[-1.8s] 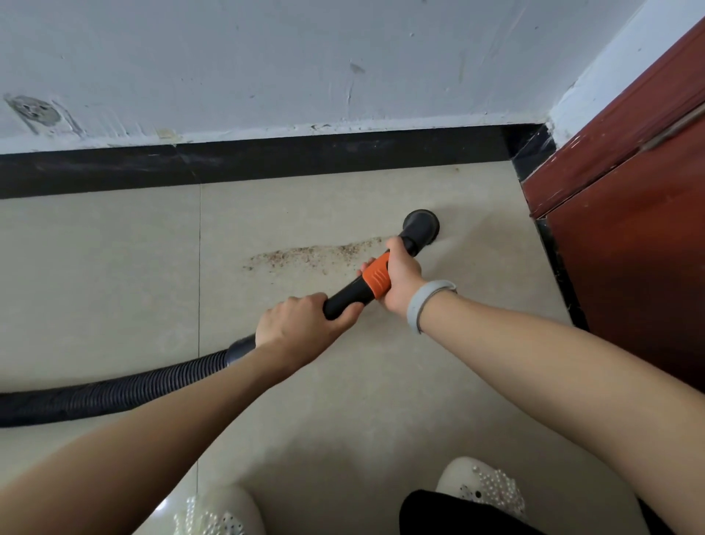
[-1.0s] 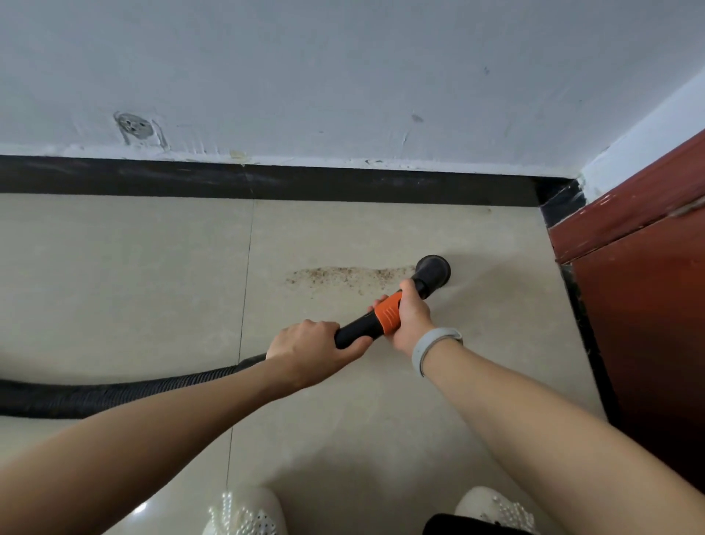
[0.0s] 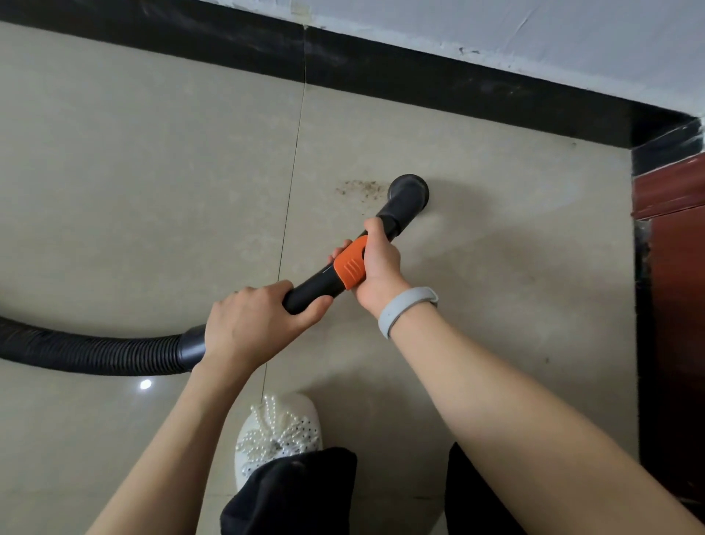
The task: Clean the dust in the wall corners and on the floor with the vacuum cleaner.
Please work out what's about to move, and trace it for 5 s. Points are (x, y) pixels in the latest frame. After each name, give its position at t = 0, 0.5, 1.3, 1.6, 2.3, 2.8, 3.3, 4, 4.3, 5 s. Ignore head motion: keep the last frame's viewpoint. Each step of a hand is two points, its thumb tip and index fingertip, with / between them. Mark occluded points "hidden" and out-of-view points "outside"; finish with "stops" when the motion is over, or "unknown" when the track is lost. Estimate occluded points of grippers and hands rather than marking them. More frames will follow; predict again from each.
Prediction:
black vacuum hose with orange-collared handle and brush nozzle: (317, 287) (245, 305) (241, 263) (338, 223) (331, 231) (203, 320) (177, 368) (193, 337) (244, 324) (410, 292)
left hand: (325, 300)/(281, 316) (250, 318)/(213, 344) (245, 274)/(217, 301) (345, 230)/(306, 254) (338, 239)/(299, 261) (213, 327)/(177, 358) (187, 381)/(156, 403) (201, 347)/(169, 375) (252, 336)/(209, 361) (426, 304)/(374, 308)
right hand: (356, 227)/(353, 242) (281, 233)/(282, 245) (273, 194)/(270, 209) (374, 167)/(369, 183) (365, 170)/(360, 188) (244, 236)/(245, 256) (216, 284)/(217, 302) (235, 263)/(238, 275) (293, 261)/(292, 272) (459, 257)/(456, 263)

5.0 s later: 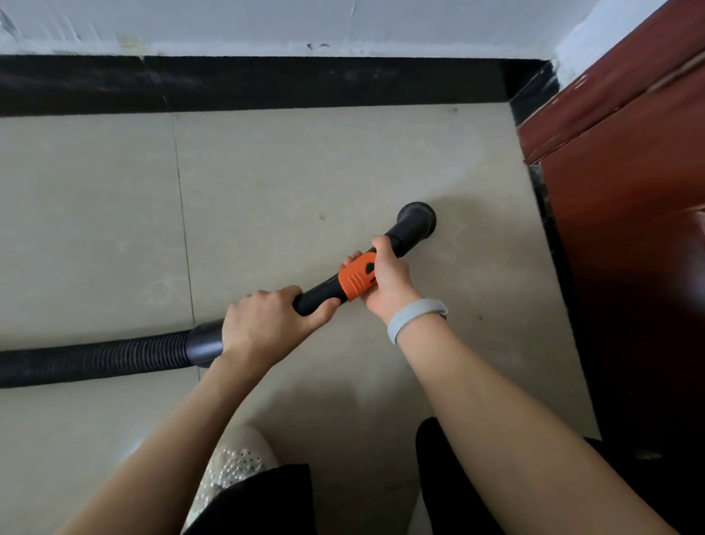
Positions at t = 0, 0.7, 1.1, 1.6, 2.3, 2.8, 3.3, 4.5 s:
black vacuum hose with orange-collared handle and brush nozzle: (323, 293) (184, 371) (76, 450) (43, 456) (235, 395) (207, 423) (214, 456) (350, 352)
left hand: (335, 302)/(289, 319) (199, 375)/(163, 399) (95, 452)/(44, 491) (60, 459)/(4, 503) (242, 413)/(193, 433) (217, 432)/(174, 457) (231, 467)/(182, 487) (355, 371)/(315, 373)
right hand: (364, 245)/(362, 252) (236, 293)/(236, 297) (147, 353)/(149, 368) (110, 357)/(114, 369) (290, 326)/(285, 340) (268, 344)/(260, 360) (285, 384)/(279, 392) (395, 295)/(394, 308)

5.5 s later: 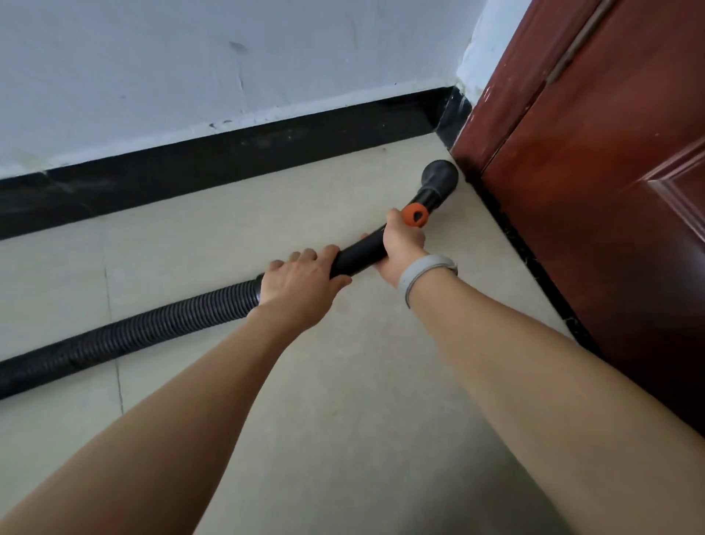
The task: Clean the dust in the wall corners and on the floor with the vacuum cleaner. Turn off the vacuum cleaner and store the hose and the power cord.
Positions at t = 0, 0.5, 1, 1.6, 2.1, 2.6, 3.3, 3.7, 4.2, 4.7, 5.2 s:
black vacuum hose with orange-collared handle and brush nozzle: (355, 258) (265, 311) (44, 435) (143, 419) outside hidden hidden hidden hidden hidden hidden
left hand: (348, 267)/(333, 250) (256, 332)/(225, 308) (21, 473)/outside (104, 467)/(88, 438) outside unknown
right hand: (384, 215)/(386, 225) (311, 220)/(312, 236) (78, 303)/(109, 312) (189, 293)/(219, 303) outside/(38, 435) unknown

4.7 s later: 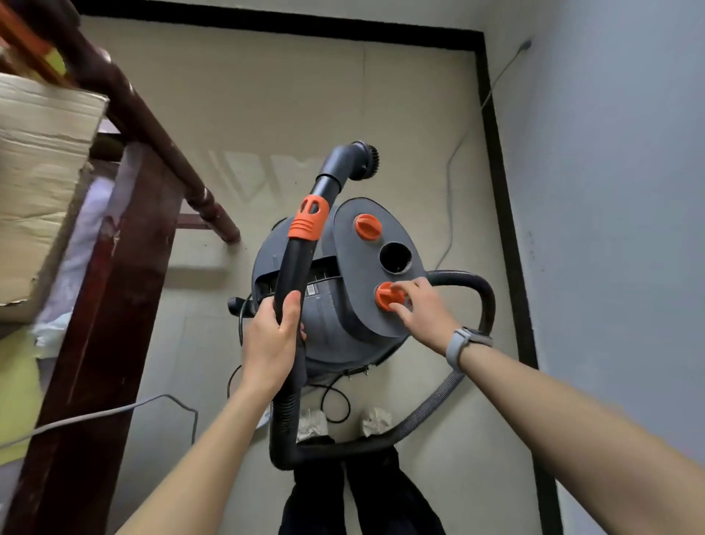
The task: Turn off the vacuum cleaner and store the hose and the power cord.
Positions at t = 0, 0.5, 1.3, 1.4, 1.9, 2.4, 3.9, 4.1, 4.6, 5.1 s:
black vacuum hose with orange-collared handle and brush nozzle: (291, 292) (297, 290) (289, 289) (289, 291) (300, 303) (305, 306) (282, 147) (307, 163) (360, 167) (348, 196)
left hand: (290, 287)/(294, 314) (295, 293)/(302, 321) (286, 293)/(298, 319) (286, 294)/(298, 321) (307, 341)/(302, 333) (318, 379)/(307, 374) (268, 261)/(258, 238) (265, 266)/(258, 252) (294, 199)/(277, 190) (312, 206)/(297, 197)
right hand: (391, 301)/(393, 286) (386, 287)/(381, 273) (381, 222)/(363, 217) (370, 231)/(347, 216) (330, 237)/(318, 224) (336, 263)/(298, 229) (343, 94)/(341, 69) (387, 111)/(394, 86) (437, 201)/(459, 186) (383, 217)/(392, 193)

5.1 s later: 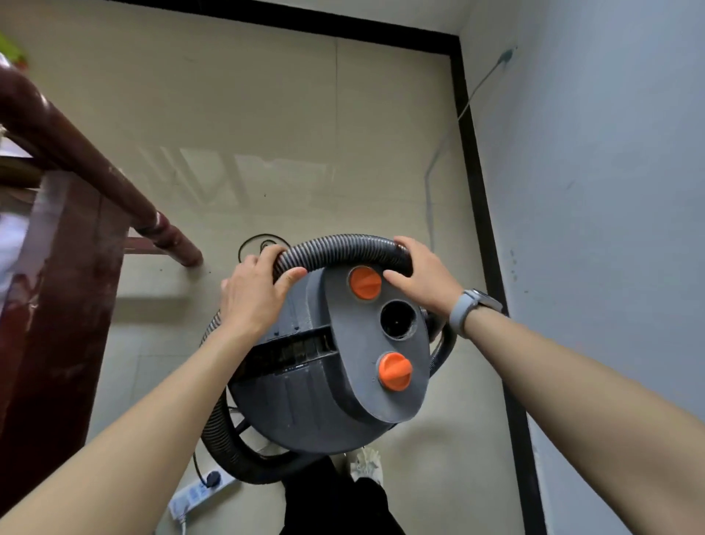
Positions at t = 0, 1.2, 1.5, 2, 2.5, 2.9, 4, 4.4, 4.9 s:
black vacuum hose with orange-collared handle and brush nozzle: (342, 247) (186, 297) (165, 337) (170, 328) (173, 321) (172, 321) outside stops
left hand: (298, 264)/(279, 248) (209, 340)/(193, 336) (222, 370)/(189, 346) (220, 347)/(197, 327) (225, 357)/(198, 339) (218, 347)/(187, 345) (209, 504)/(178, 474) outside (208, 495)/(194, 476)
right hand: (383, 271)/(391, 240) (271, 265)/(269, 240) (218, 323)/(193, 308) (220, 317)/(196, 299) (223, 305)/(203, 284) (213, 327)/(209, 286) (245, 509)/(229, 470) outside/(265, 528) (223, 483)/(215, 470)

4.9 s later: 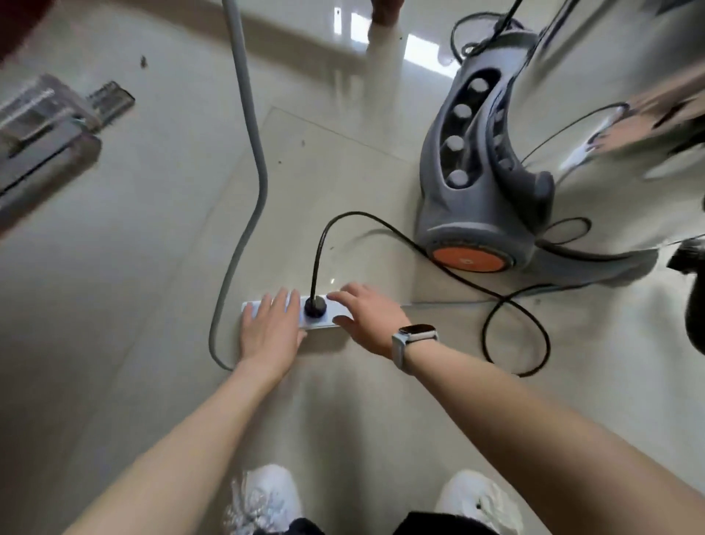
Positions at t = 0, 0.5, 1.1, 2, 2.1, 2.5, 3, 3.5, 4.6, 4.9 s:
black power cord with plug: (397, 232) (390, 224) (460, 333) hidden hidden hidden hidden hidden hidden hidden
left hand: (302, 322)/(292, 284) (307, 316)/(303, 287) (443, 312)/(460, 250) unknown
right hand: (335, 313)/(327, 291) (322, 296)/(324, 294) (537, 415)/(517, 401) unknown

